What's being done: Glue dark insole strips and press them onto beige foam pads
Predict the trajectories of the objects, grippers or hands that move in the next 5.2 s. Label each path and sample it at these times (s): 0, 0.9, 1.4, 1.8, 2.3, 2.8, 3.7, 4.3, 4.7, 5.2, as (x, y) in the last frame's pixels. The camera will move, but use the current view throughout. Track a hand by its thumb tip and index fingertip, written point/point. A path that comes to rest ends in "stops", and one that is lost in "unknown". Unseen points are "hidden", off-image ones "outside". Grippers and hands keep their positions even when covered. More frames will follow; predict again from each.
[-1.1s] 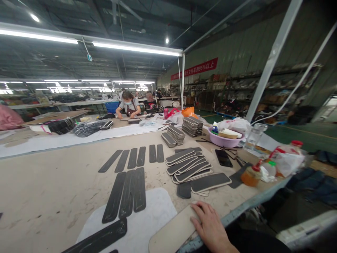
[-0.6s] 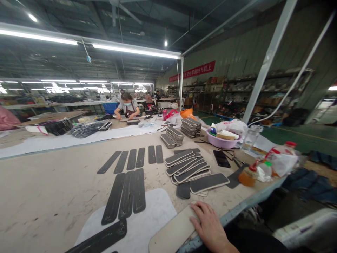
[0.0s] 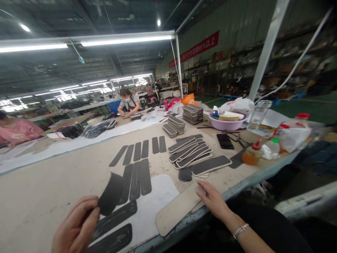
dark insole strip: (111, 193) (185, 206) stops
left hand: (100, 213)/(99, 209) (163, 215)/(162, 225) (160, 213)/(159, 223) (160, 216)/(159, 224) (160, 216)/(159, 224) (159, 215)/(159, 224) (159, 215)/(158, 223) (158, 217)/(156, 215) (161, 230)/(165, 224) (160, 229)/(165, 223)
right hand: (199, 191)/(198, 183) (208, 188)/(205, 188) (204, 190)/(203, 186) (204, 190)/(204, 190) stops

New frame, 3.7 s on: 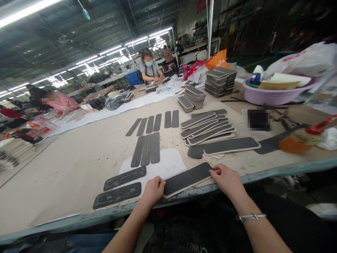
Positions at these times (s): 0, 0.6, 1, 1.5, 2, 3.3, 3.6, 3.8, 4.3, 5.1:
dark insole strip: (188, 179) (188, 178) (188, 178) (187, 178) (186, 179) (184, 179) (187, 177) (188, 175) (190, 177) (207, 175)
beige foam pad: (189, 181) (189, 181) (189, 181) (189, 181) (189, 181) (189, 181) (189, 181) (190, 177) (191, 179) (210, 180)
left hand: (163, 182)/(162, 187) (162, 183)/(161, 181) (163, 194)/(167, 190) stops
right hand: (213, 171)/(214, 172) (212, 171)/(214, 172) (212, 172)/(214, 172) (213, 171)/(213, 172) (214, 171)/(214, 170) (210, 173)/(210, 161) (210, 173)/(209, 160) (210, 173)/(208, 160) (218, 161)/(211, 162) (237, 144)/(230, 145)

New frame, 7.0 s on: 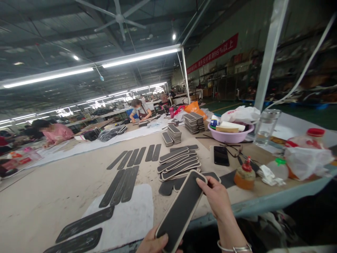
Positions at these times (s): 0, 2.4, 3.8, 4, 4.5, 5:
dark insole strip: (182, 210) (181, 221) (169, 214) (162, 192) (173, 166) (174, 165)
beige foam pad: (182, 212) (181, 222) (170, 215) (163, 193) (174, 167) (174, 166)
left hand: (166, 233)/(173, 223) (173, 231)/(182, 229) (162, 225)/(163, 230) (160, 191)/(164, 190) (187, 179)/(189, 173) (206, 214)/(209, 201)
right hand: (198, 179)/(199, 182) (185, 182)/(187, 194) (182, 186)/(184, 186) (184, 179)/(187, 175) (220, 172)/(227, 168) (235, 174)/(263, 170)

